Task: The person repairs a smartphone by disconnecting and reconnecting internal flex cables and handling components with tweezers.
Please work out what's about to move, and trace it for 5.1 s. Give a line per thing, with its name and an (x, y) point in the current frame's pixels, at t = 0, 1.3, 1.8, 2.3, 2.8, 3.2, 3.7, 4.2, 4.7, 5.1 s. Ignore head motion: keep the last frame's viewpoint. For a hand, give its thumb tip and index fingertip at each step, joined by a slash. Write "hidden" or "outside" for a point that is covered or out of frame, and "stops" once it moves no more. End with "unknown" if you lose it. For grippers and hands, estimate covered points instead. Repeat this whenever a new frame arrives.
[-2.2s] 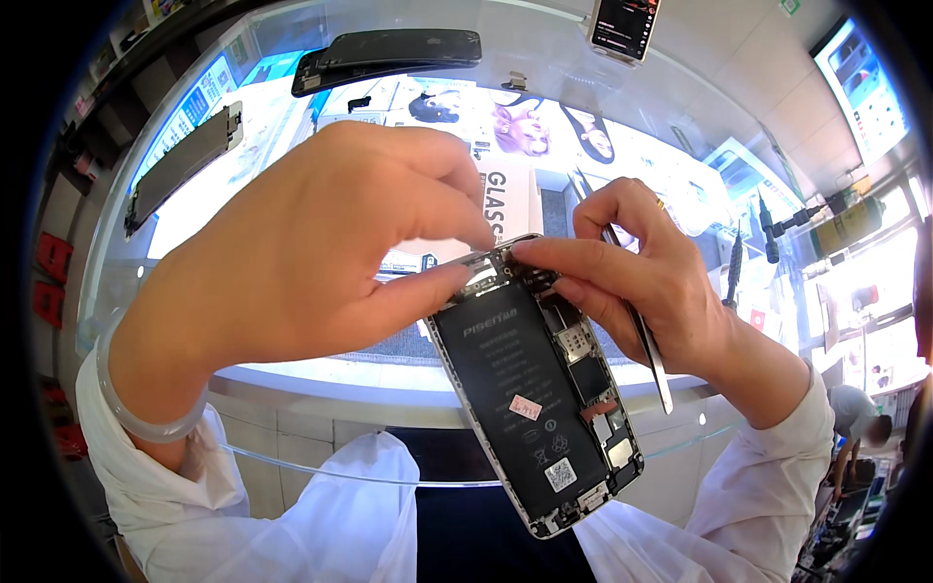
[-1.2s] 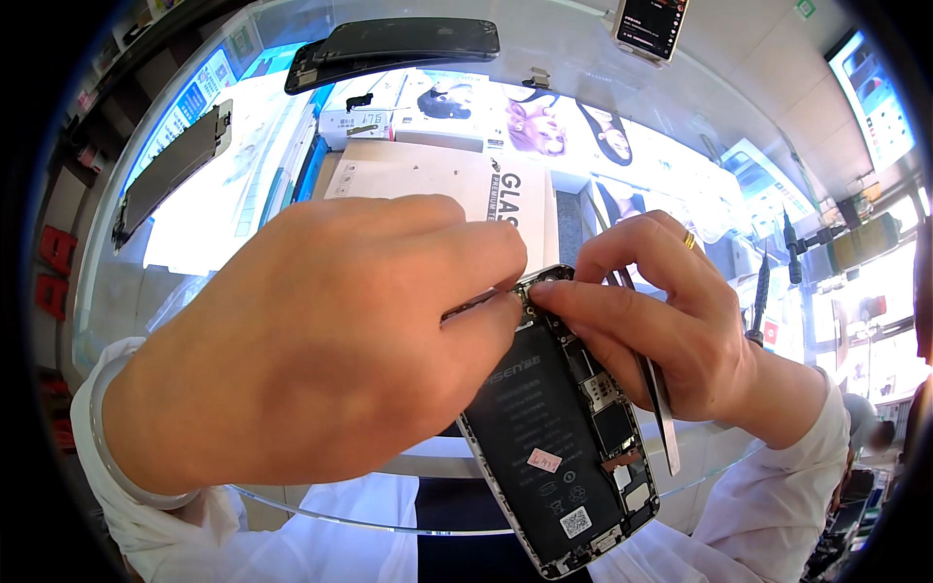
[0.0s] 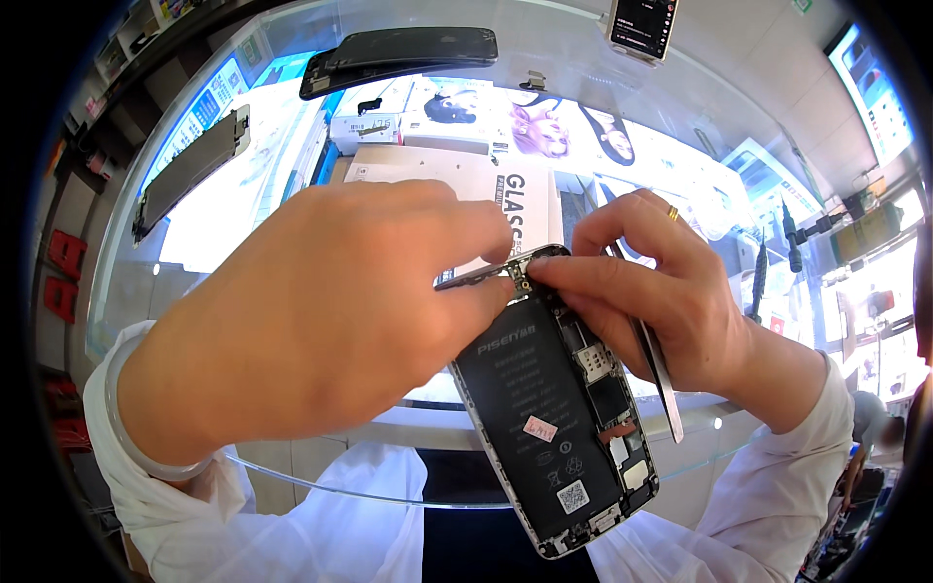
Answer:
metal tweezers: (640, 324) (645, 320) (644, 318) (645, 314) (643, 311) (686, 341) (652, 346) (645, 348) (641, 319) (635, 340)
left hand: (435, 315)/(482, 286) (384, 295)/(448, 288) (386, 285)/(450, 282) (384, 302)/(452, 298) (402, 313)/(450, 301) (443, 321)/(461, 285) (443, 314)/(453, 289) (435, 317)/(435, 301) (435, 315)/(427, 302) (433, 315)/(428, 304)
right hand: (577, 298)/(546, 268) (592, 310)/(547, 285) (595, 303)/(550, 283) (595, 298)/(553, 283) (601, 301)/(561, 281) (635, 339)/(650, 317) (593, 347)/(601, 327) (587, 347)/(592, 330) (596, 337)/(603, 319) (599, 345)/(603, 337)

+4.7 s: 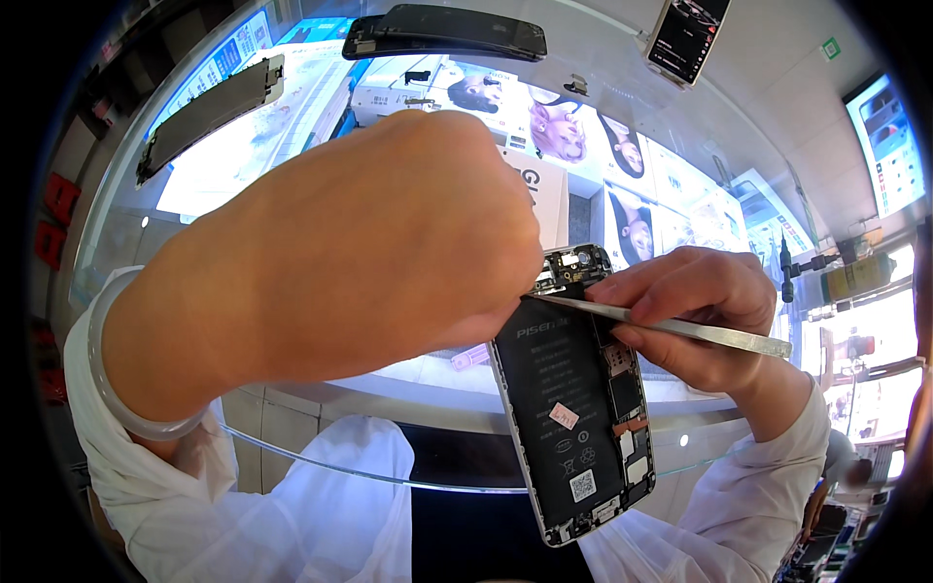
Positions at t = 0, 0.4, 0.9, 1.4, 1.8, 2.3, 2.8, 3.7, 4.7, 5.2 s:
metal tweezers: (660, 322) (652, 341) (641, 359) (639, 360) (639, 352) (638, 348) (636, 356) (688, 345) (671, 293) (665, 302)
left hand: (461, 295)/(457, 281) (459, 295)/(459, 284) (458, 299)/(458, 289) (458, 302)/(463, 288) (462, 298)/(468, 284) (455, 300)/(463, 288) (449, 304)/(470, 290) (456, 311)/(486, 295) (497, 383)/(545, 301) (491, 397)/(538, 307)
right hand: (615, 335)/(628, 318) (616, 343)/(624, 335) (616, 373)/(623, 359) (616, 376)/(621, 359) (620, 367)/(613, 350) (606, 349)/(616, 354) (613, 364)/(615, 361) (656, 330)/(662, 324) (622, 286)/(598, 260) (617, 289)/(591, 267)

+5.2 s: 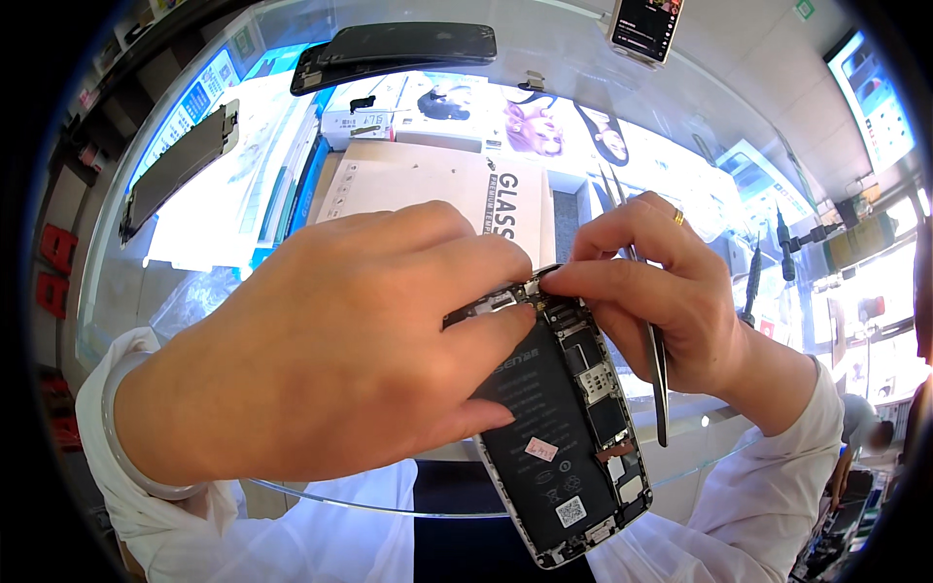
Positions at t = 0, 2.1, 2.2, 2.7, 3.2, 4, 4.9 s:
metal tweezers: (646, 306) (667, 308) (664, 310) (652, 324) (667, 358) (647, 356) (694, 425)
left hand: (467, 422)/(504, 328) (474, 444)/(497, 323) (474, 445)/(497, 323) (483, 469)/(522, 319) (474, 463)/(519, 313) (506, 511)/(569, 390) (518, 508)/(566, 397)
right hand: (594, 296)/(559, 279) (626, 298)/(588, 300) (623, 302)/(586, 302) (606, 306)/(581, 304) (623, 354)/(590, 349) (623, 346)/(597, 347) (654, 418)/(642, 396)

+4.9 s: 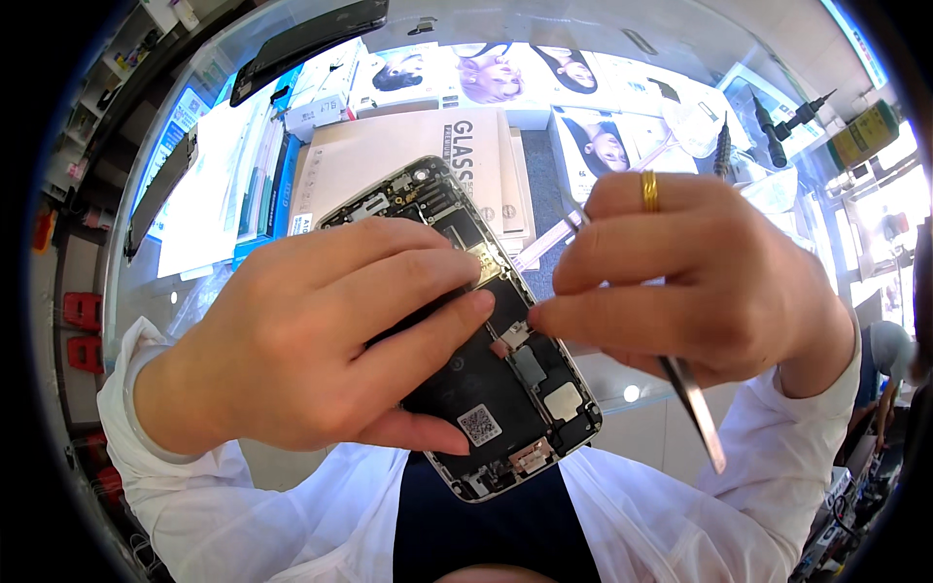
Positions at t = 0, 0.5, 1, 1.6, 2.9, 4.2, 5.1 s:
metal tweezers: (653, 334) (668, 322) (658, 314) (642, 335) (652, 338) (639, 348) (643, 353)
left hand: (453, 441)/(469, 305) (454, 443)/(475, 310) (461, 444)/(475, 309) (454, 441)/(461, 316) (457, 445)/(469, 323) (446, 438)/(471, 327) (454, 427)/(471, 309)
right hand: (600, 329)/(568, 298) (615, 354)/(582, 351) (602, 341)/(573, 318) (590, 358)/(560, 350) (604, 350)/(568, 331) (581, 358)/(548, 350) (587, 357)/(540, 357)

